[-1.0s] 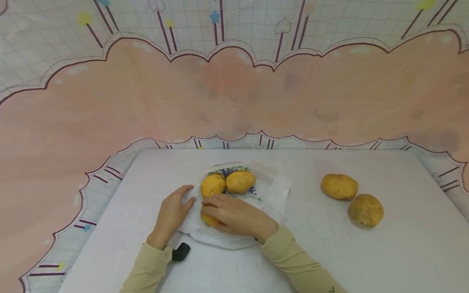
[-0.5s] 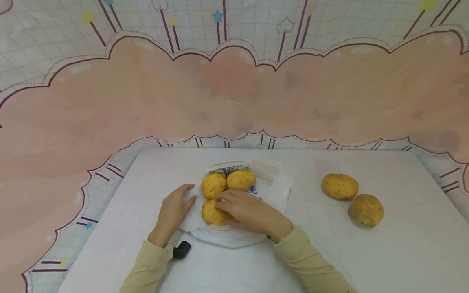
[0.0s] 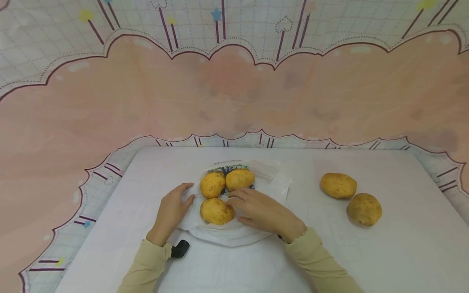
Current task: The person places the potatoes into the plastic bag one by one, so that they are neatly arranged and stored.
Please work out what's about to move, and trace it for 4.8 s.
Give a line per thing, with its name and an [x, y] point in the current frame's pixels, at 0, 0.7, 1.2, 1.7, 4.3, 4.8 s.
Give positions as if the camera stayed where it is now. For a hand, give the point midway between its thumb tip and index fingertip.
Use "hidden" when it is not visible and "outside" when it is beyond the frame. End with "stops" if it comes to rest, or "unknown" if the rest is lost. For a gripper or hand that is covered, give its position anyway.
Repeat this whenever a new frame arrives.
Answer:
right hand: [228, 212] [245, 204] [262, 200] [277, 196] [320, 182] [320, 182]

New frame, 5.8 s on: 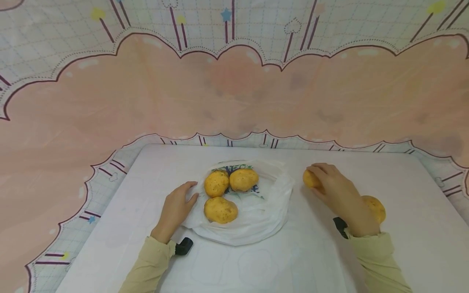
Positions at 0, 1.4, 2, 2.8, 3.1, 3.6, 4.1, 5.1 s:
oval yellow-brown potato: [319, 178] [285, 181] [270, 184] [258, 193] [258, 196] [256, 200] [250, 200] [249, 201]
right hand: [305, 179] [272, 182] [258, 184] [247, 192] [246, 196] [242, 200] [241, 199] [267, 192]

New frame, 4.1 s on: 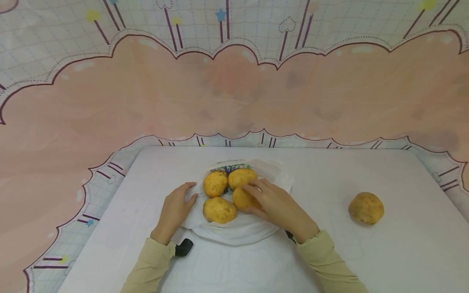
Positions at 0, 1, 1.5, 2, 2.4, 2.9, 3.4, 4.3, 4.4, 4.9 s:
right hand: [239, 199] [265, 191] [282, 187] [297, 185] [307, 186] [322, 189] [339, 195] [347, 204] [348, 204] [352, 203]

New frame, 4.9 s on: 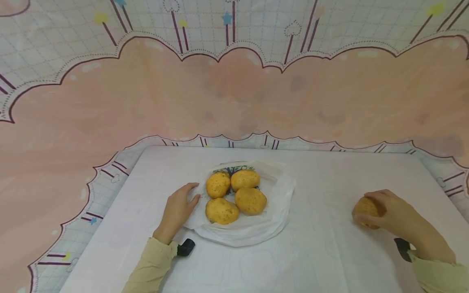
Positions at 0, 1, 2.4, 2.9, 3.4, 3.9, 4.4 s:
round brownish potato: [369, 212] [357, 203] [310, 193] [298, 191] [288, 190] [278, 188] [268, 185]
right hand: [355, 206] [342, 203] [298, 193] [286, 191] [276, 189] [265, 188] [256, 183]

